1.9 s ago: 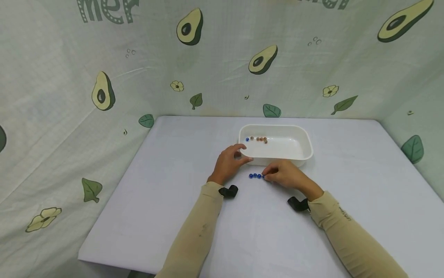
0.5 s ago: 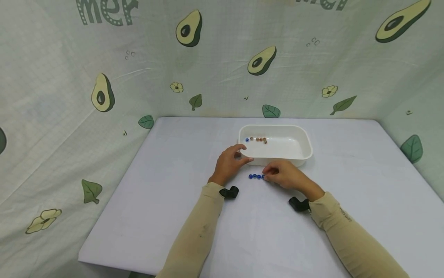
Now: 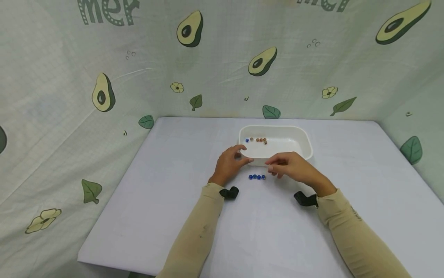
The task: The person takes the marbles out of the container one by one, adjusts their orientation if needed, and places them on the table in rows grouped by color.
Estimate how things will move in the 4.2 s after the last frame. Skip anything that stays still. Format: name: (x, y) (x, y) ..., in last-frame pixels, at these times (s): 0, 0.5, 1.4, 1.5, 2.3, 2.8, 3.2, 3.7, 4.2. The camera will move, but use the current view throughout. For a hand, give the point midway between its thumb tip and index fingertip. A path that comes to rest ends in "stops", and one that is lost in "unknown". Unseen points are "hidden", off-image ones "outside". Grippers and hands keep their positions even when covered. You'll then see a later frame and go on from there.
right hand: (270, 168) (276, 147) (267, 125) (265, 125) (254, 136) (251, 139) (251, 139) (250, 141) (249, 143)

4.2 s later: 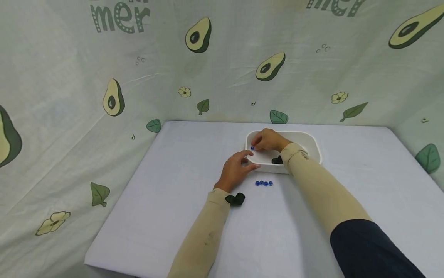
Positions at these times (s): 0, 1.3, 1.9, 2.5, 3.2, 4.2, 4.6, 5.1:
blue glass marble: (253, 148) (263, 137) (270, 134) (277, 141) (283, 149) (283, 169) (279, 177) (279, 181)
right hand: (256, 148) (265, 138) (273, 134) (280, 140) (286, 151) (287, 172) (282, 180) (282, 184)

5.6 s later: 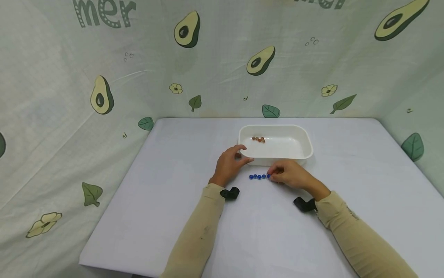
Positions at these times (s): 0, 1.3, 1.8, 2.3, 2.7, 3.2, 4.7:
right hand: (272, 179) (272, 178) (274, 176) (276, 172) (283, 160) (288, 139) (277, 127)

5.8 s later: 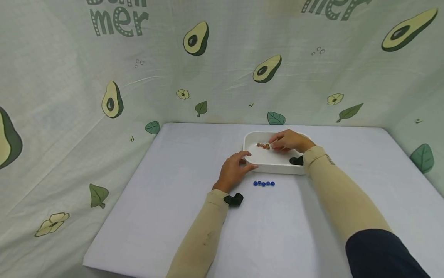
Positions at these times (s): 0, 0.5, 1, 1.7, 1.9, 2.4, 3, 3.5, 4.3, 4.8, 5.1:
amber glass marble: (268, 148) (268, 148) (269, 148) (271, 146) (273, 145) (276, 137) (278, 133) (283, 136) (284, 147) (291, 154) (299, 156)
right hand: (274, 146) (273, 148) (273, 149) (275, 146) (275, 143) (279, 136) (283, 131) (288, 135) (288, 146) (296, 150) (305, 155)

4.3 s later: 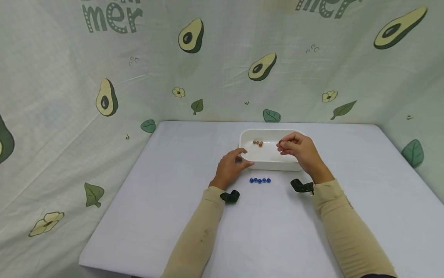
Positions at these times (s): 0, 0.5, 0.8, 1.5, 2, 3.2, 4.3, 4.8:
amber glass marble: (279, 144) (286, 150) (294, 153) (289, 172) (285, 178) (282, 178) stops
right hand: (284, 143) (291, 148) (300, 151) (296, 172) (288, 180) (285, 181) (286, 181) (290, 177)

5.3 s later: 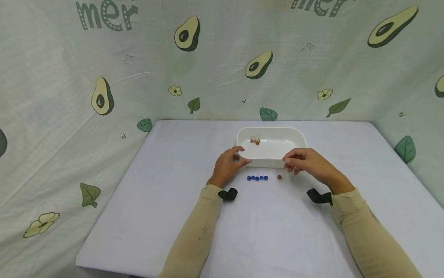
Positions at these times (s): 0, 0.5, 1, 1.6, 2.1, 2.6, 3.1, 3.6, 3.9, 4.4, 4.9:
right hand: (288, 163) (286, 149) (284, 131) (274, 125) (269, 128) (263, 135) (262, 141) stops

